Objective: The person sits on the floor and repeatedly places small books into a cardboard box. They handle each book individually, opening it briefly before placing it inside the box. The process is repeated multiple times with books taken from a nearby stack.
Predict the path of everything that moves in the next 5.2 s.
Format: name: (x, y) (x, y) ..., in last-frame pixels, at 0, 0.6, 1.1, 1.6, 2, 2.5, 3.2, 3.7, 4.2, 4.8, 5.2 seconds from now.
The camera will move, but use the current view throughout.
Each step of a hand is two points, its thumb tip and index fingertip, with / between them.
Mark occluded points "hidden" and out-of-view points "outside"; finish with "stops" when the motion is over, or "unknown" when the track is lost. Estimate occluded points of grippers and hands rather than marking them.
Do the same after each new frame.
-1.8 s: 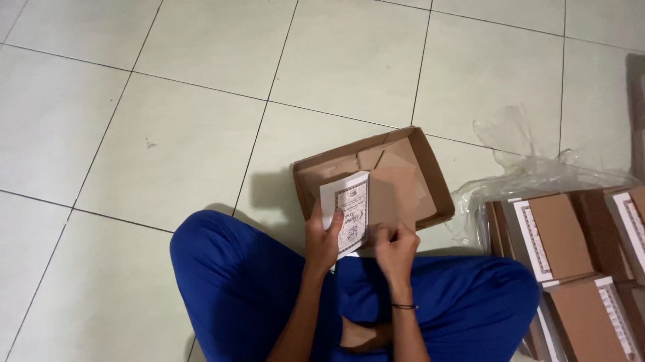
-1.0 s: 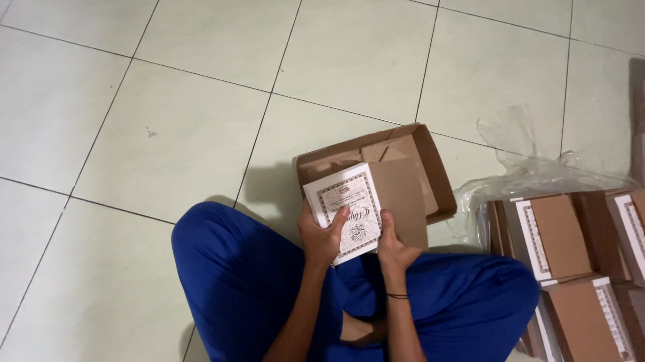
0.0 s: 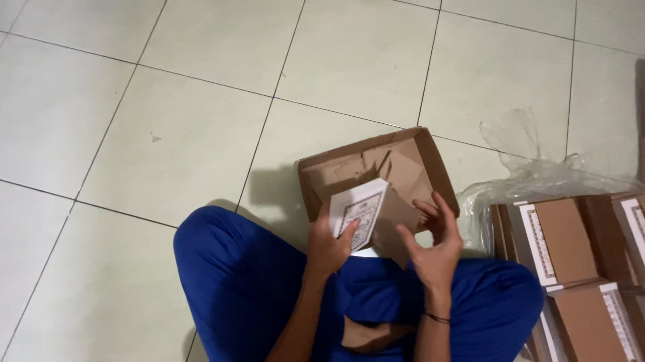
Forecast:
small white book with ornate border: (358, 214) (357, 235) (329, 230) (334, 205) (408, 251) (485, 333) outside outside stops
brown paper book wrapper: (396, 223) (414, 243) (423, 236) (389, 174) stops
small white book with ornate border: (597, 324) (597, 324) (597, 324) (597, 324) (597, 324) (597, 324) (597, 324) (622, 335) outside (353, 222) (355, 226)
brown paper book wrapper: (587, 325) (587, 325) (587, 325) (587, 325) (587, 325) (587, 325) (587, 325) (611, 336) outside (369, 213) (405, 219)
left hand: (362, 226)/(342, 204) (355, 247)/(346, 221) (325, 241)/(311, 213) (325, 213)/(310, 199) (362, 254)/(365, 234) (443, 308)/(441, 300) outside (529, 350)/(539, 349) (478, 297)/(483, 278) (345, 196)/(348, 210) (358, 209)/(347, 202)
right hand: (394, 234)/(435, 199) (405, 235)/(411, 232) (446, 228)/(449, 224) (396, 234)/(398, 220) (444, 259)/(440, 243) (453, 357)/(466, 344) outside outside outside (347, 239)/(377, 201) (408, 225)/(403, 223)

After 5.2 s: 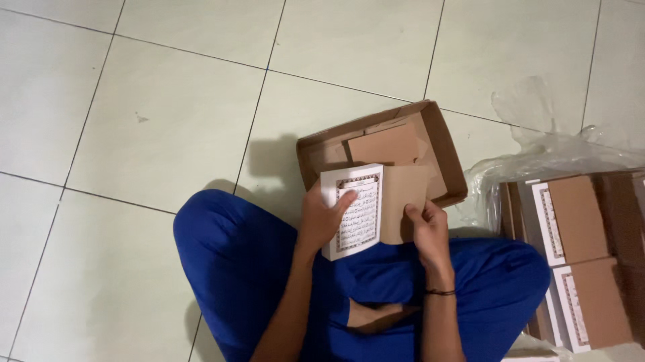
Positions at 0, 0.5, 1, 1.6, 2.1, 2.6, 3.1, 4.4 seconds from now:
small white book with ornate border: (353, 211) (343, 204) (343, 204) (351, 209) (355, 210) (362, 214) (372, 226) (349, 209)
brown paper book wrapper: (405, 201) (393, 181) (397, 186) (411, 183) (417, 192) (422, 187) (422, 224) (414, 185)
left hand: (355, 193)/(344, 185) (341, 191)/(329, 189) (340, 192)/(331, 194) (344, 204)/(335, 198) (350, 205)/(340, 203) (355, 210)/(343, 204) (368, 224)/(358, 212) (333, 208)/(326, 193)
right hand: (408, 207)/(403, 205) (391, 202)/(404, 211) (387, 201)/(402, 199) (400, 206)/(405, 200) (392, 201)/(420, 198) (404, 202)/(415, 195) (400, 220)/(419, 213) (394, 212)/(414, 201)

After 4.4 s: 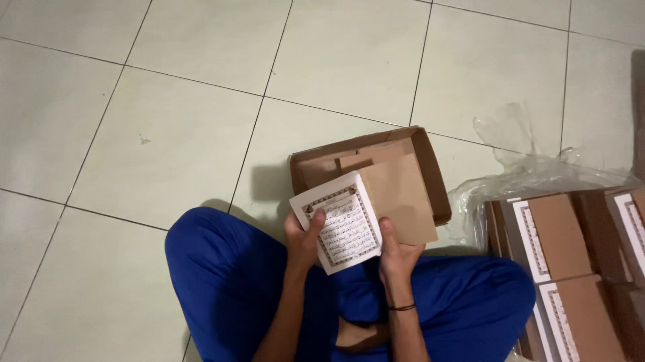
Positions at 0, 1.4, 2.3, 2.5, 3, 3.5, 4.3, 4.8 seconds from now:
small white book with ornate border: (338, 222) (335, 229) (364, 224) (372, 219) (342, 206) (346, 210) (331, 216) (338, 217)
brown paper book wrapper: (399, 199) (403, 198) (385, 218) (386, 218) (359, 199) (353, 201) (362, 205) (391, 201)
left hand: (324, 222)/(317, 208) (327, 233)/(305, 214) (369, 255)/(376, 239) (339, 227)/(322, 194) (333, 215)/(319, 203) (340, 218)/(328, 203) (340, 216)/(324, 206) (346, 222)/(332, 216)
right hand: (381, 226)/(401, 216) (384, 239)/(381, 231) (419, 244)/(393, 216) (427, 246)/(404, 222) (421, 228)/(420, 228) (351, 238)/(373, 209) (363, 223)/(374, 215) (376, 218)/(387, 216)

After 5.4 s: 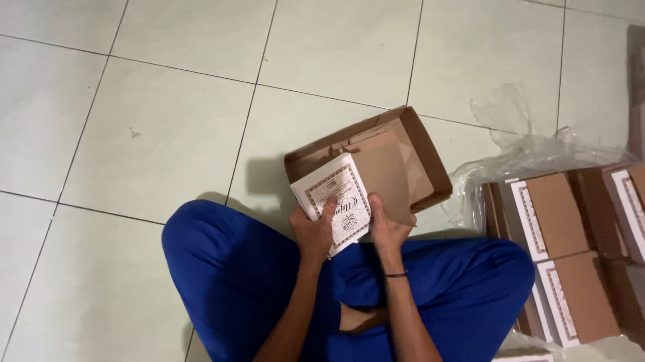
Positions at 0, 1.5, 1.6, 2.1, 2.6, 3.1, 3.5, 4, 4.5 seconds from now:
small white book with ornate border: (333, 205) (350, 220) (347, 226) (324, 213) (309, 213) (385, 217) (359, 209) (361, 214) (502, 336)
brown paper book wrapper: (383, 184) (411, 215) (411, 219) (400, 203) (405, 173) stops
left hand: (337, 203)/(327, 204) (348, 223)/(340, 214) (343, 228)/(337, 216) (319, 218)/(316, 212) (308, 225)/(298, 215) (351, 225)/(351, 192) (379, 246)/(370, 212) (344, 217)/(340, 191) (459, 284)/(463, 246)
right hand: (372, 202)/(379, 205) (388, 214)/(407, 220) (397, 215)/(416, 208) (400, 228)/(403, 211) (411, 199)/(437, 191) (405, 249)/(393, 220) (363, 256)/(366, 225) (378, 236)/(370, 222) outside/(511, 359)

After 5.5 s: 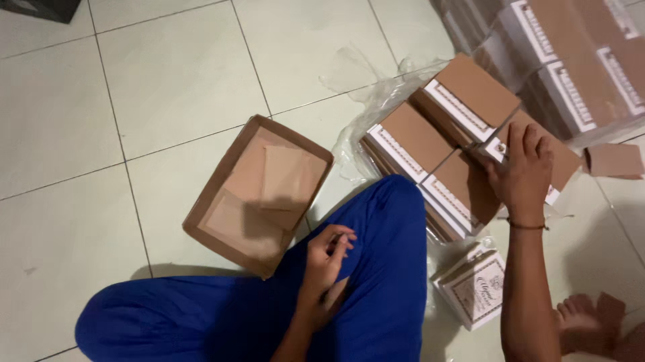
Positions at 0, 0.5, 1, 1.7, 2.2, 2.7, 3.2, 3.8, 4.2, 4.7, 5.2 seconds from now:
small white book with ornate border: (531, 156) (421, 209) (215, 252) (219, 234) (217, 229) (215, 236) (209, 234) (203, 233) (209, 232) (214, 236) (230, 235)
brown paper book wrapper: (541, 151) (406, 210) (218, 240) (257, 199) (251, 193) (253, 201) (244, 190) (230, 182) (241, 179) (249, 199) (254, 224)
left hand: (347, 242)/(353, 240) (351, 255)/(349, 222) (243, 251)/(254, 233) (220, 226)/(211, 215) (216, 224)/(207, 211) (235, 236)/(222, 224) (225, 230)/(211, 226) (220, 231)/(204, 230) (220, 228)/(208, 233) (238, 236)/(221, 224) (254, 238)/(238, 222)
right hand: (488, 170)/(515, 134) (449, 242)/(457, 220) (239, 282)/(231, 222) (276, 210)/(274, 200) (262, 212)/(270, 205) (268, 220)/(272, 205) (275, 213)/(281, 208) (267, 208)/(277, 220) (274, 205)/(274, 206) (274, 205)/(288, 152) (262, 210)/(274, 209)

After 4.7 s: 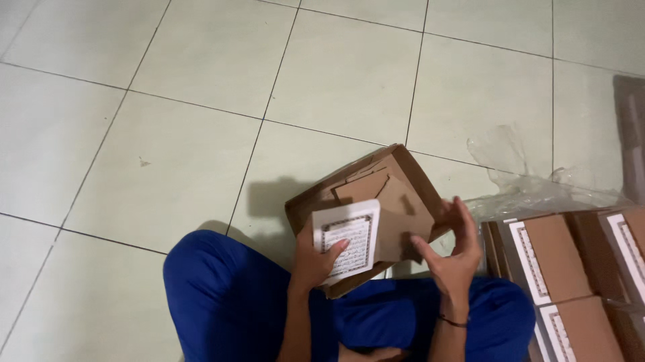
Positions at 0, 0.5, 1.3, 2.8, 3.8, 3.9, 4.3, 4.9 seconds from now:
small white book with ornate border: (346, 241) (360, 252) (330, 230) (344, 242) (380, 239) (365, 238) (331, 216) (337, 227)
brown paper book wrapper: (403, 229) (403, 262) (368, 221) (407, 214) (401, 235) (386, 234) (354, 205) (379, 217)
left hand: (348, 248)/(334, 226) (357, 257)/(346, 232) (327, 234)/(308, 224) (339, 247)/(322, 231) (350, 243)/(356, 238) (350, 238)/(346, 229) (331, 231)/(321, 223) (330, 229)/(319, 218)
right hand: (405, 243)/(451, 204) (387, 239)/(398, 245) (389, 262)/(377, 230) (390, 244)/(398, 231) (470, 282)/(415, 229) (452, 263)/(408, 230) (344, 254)/(364, 222) (381, 242)/(379, 258)

